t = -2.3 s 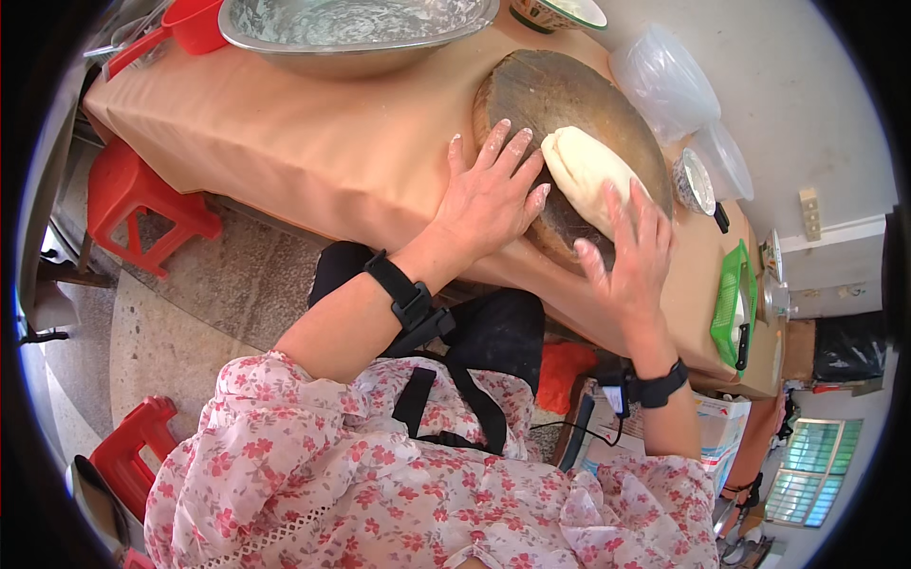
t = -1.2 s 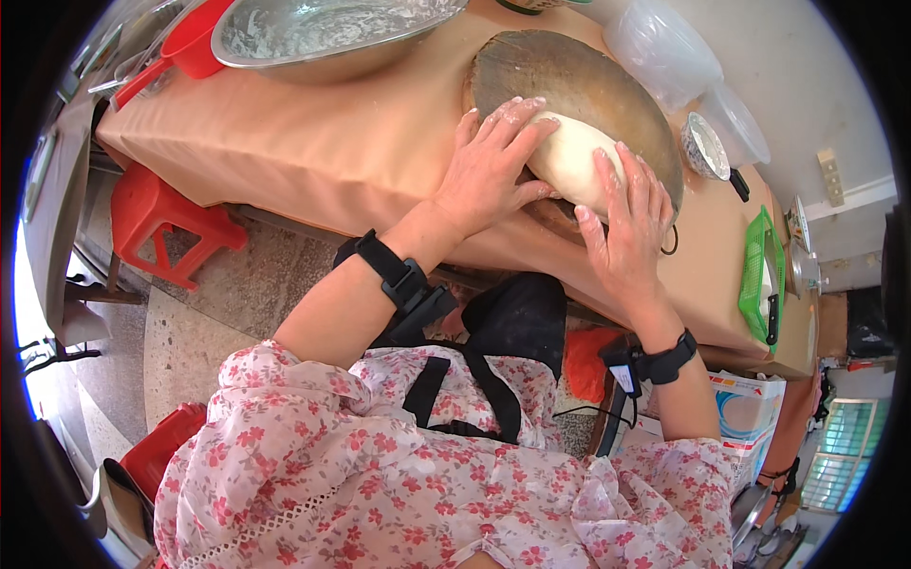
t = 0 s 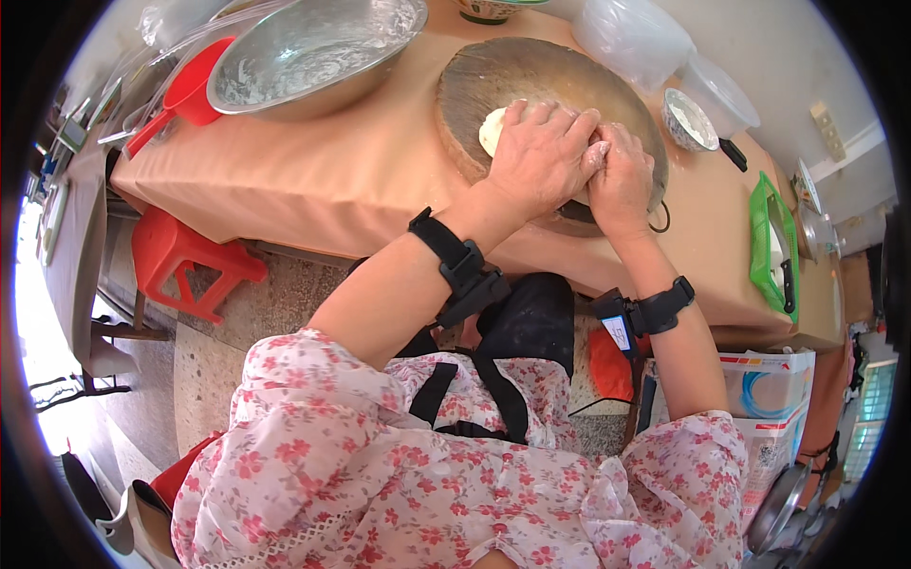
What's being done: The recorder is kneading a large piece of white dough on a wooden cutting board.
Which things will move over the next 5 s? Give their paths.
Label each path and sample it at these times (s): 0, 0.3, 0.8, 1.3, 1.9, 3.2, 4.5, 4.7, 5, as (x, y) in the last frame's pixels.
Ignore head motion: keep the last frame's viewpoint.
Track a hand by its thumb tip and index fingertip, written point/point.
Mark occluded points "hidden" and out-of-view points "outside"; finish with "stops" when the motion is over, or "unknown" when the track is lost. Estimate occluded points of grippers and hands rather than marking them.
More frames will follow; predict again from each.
large piece of white dough: (558, 151) (554, 142) (555, 137) (555, 145) (555, 151) (554, 146) (552, 147) (551, 167) (544, 181)
left hand: (599, 150)/(591, 118) (599, 117)/(573, 114) (593, 87)/(555, 106) (576, 131)/(568, 119) (576, 133)/(567, 125) (567, 152)/(561, 132) (555, 127)/(554, 117) (551, 172)/(566, 137) (541, 208)/(553, 163)
right hand: (587, 140)/(585, 129) (592, 112)/(588, 119) (588, 89)/(585, 114) (584, 133)/(585, 128) (585, 134)/(589, 131) (579, 156)/(593, 146) (584, 141)/(589, 131) (576, 185)/(594, 155) (562, 217)/(590, 179)

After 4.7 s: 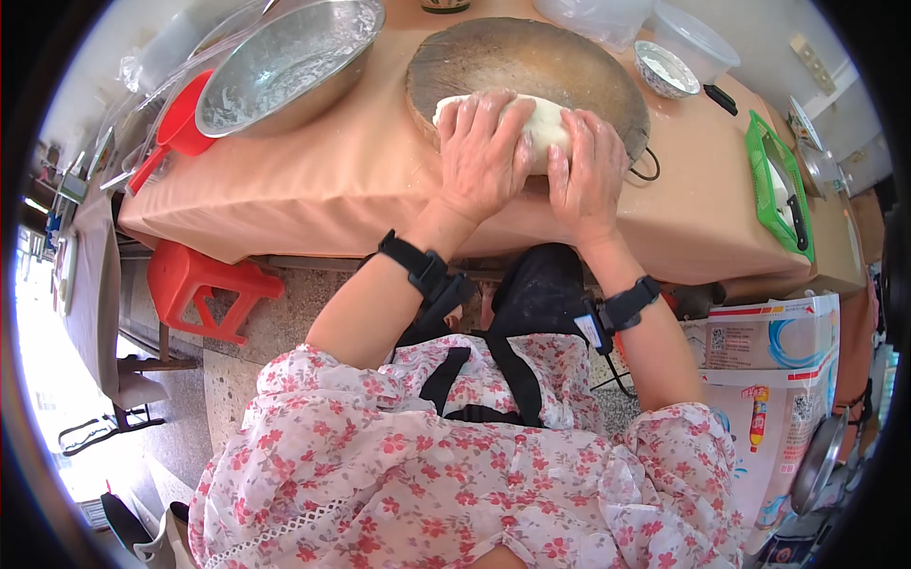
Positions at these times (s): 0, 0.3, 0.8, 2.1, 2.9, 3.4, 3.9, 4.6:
large piece of white dough: (524, 132) (519, 147) (522, 113) (522, 122) (529, 113) (523, 141) (532, 111) (531, 122)
left hand: (524, 137)/(532, 100) (521, 174)/(524, 128) (535, 89)/(524, 80) (529, 131)/(525, 92) (533, 101)/(528, 85) (524, 163)/(530, 118) (541, 78)/(531, 83) (537, 119)/(535, 95)
right hand: (553, 146)/(565, 114) (544, 180)/(564, 136) (556, 99)/(563, 87) (549, 141)/(568, 104) (538, 77)/(543, 76) (539, 176)/(551, 128) (554, 91)/(557, 83) (551, 127)/(560, 102)

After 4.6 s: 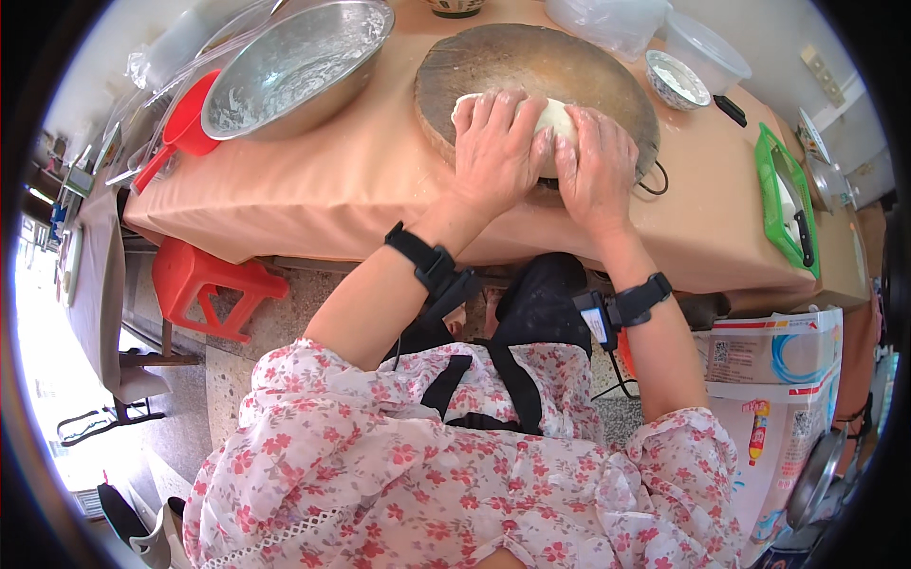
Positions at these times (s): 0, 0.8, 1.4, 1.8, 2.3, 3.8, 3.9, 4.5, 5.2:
large piece of white dough: (538, 134) (539, 133) (546, 129) (537, 156) (546, 123) (543, 122) (541, 123) (539, 155) (539, 122)
left hand: (544, 131)/(543, 106) (546, 103)/(542, 95) (545, 98)/(532, 92) (538, 169)/(529, 124) (554, 93)/(535, 83) (518, 157)/(526, 99) (519, 153)/(526, 99) (533, 167)/(534, 130) (542, 97)/(537, 83)
right hand: (558, 139)/(568, 113) (568, 115)/(570, 105) (577, 105)/(577, 107) (568, 185)/(589, 142) (585, 105)/(586, 100) (608, 159)/(607, 116) (609, 152)/(610, 110) (549, 186)/(556, 145) (554, 110)/(555, 84)

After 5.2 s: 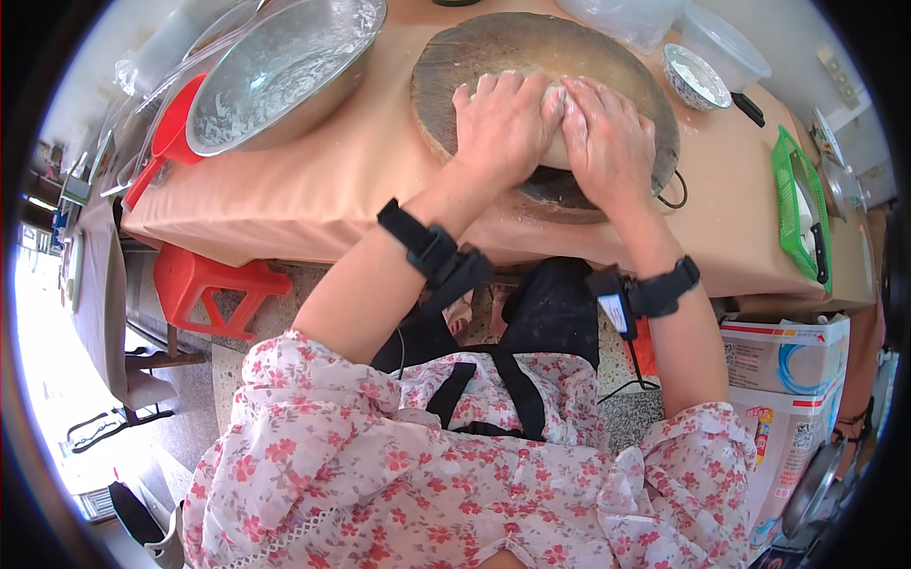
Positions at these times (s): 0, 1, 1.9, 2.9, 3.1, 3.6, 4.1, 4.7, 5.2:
large piece of white dough: (551, 125) (558, 160) (561, 143) (555, 122) (558, 122) (555, 169) (552, 154) (555, 131) (552, 174)
left hand: (554, 98)/(549, 81) (562, 166)/(564, 131) (561, 132)/(560, 107) (562, 77)/(541, 89) (562, 75)/(536, 93) (549, 168)/(551, 136) (553, 127)/(553, 116) (545, 92)/(537, 100) (546, 199)/(551, 152)
right hand: (567, 113)/(569, 83) (585, 169)/(585, 128) (586, 136)/(587, 113) (584, 81)/(581, 87) (583, 82)/(582, 92) (592, 186)/(604, 149) (581, 137)/(580, 114) (578, 98)/(578, 96) (575, 189)/(588, 146)

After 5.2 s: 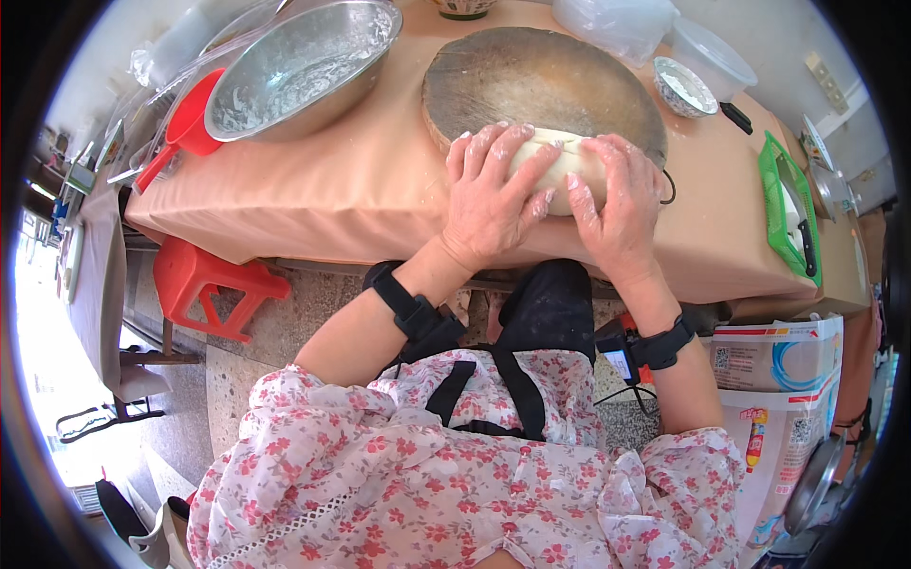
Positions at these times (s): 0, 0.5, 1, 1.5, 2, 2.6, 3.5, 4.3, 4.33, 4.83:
large piece of white dough: (551, 169) (547, 143) (545, 129) (551, 161) (549, 123) (550, 117) (548, 123) (555, 89) stops
left hand: (545, 193)/(550, 149) (553, 130)/(546, 104) (544, 100)/(537, 91) (544, 205)/(552, 159) (554, 116)/(555, 83) (552, 97)/(547, 84) (559, 146)/(555, 93) (555, 46)/(542, 46) stops
right hand: (572, 182)/(583, 144) (567, 118)/(564, 105) (556, 100)/(555, 96) (561, 199)/(570, 152) (567, 105)/(562, 86) (565, 92)/(562, 86) (566, 142)/(571, 100) (563, 41)/(560, 51) stops

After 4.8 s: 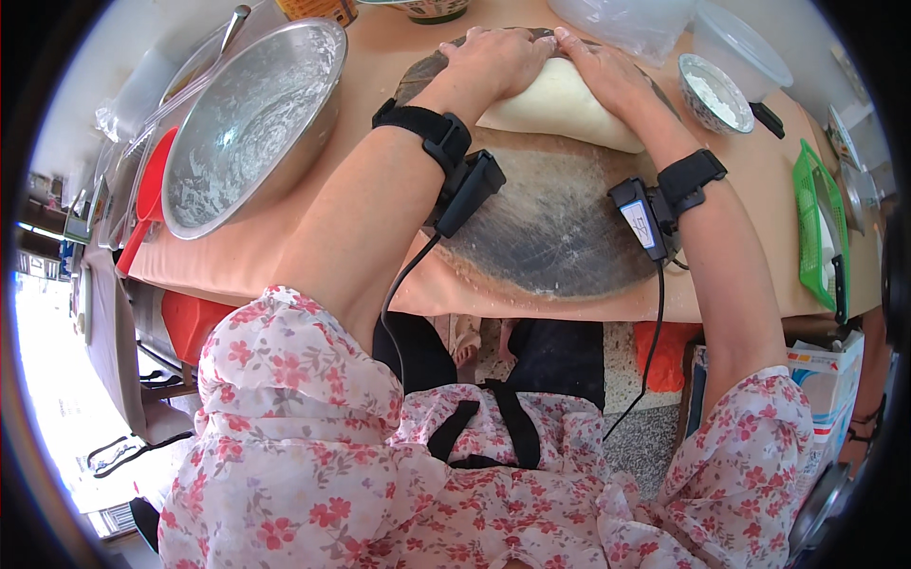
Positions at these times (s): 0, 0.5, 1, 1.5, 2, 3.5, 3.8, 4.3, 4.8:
large piece of white dough: (555, 102) (557, 119) (552, 142) (544, 222) (548, 240) (561, 167) (540, 170) (542, 185) (538, 223)
left hand: (545, 43)/(529, 43) (548, 67)/(539, 66) (553, 136)/(554, 95) (539, 242)/(547, 190) (546, 271)/(547, 216) (508, 144)/(484, 101) (490, 146)/(486, 111) (516, 170)/(537, 142) (522, 240)/(542, 196)
right hand: (558, 34)/(557, 44) (558, 58)/(557, 67) (573, 131)/(574, 91) (603, 262)/(618, 206) (562, 276)/(569, 222) (675, 133)/(652, 122) (620, 148)/(617, 129) (573, 168)/(555, 143) (584, 244)/(566, 197)

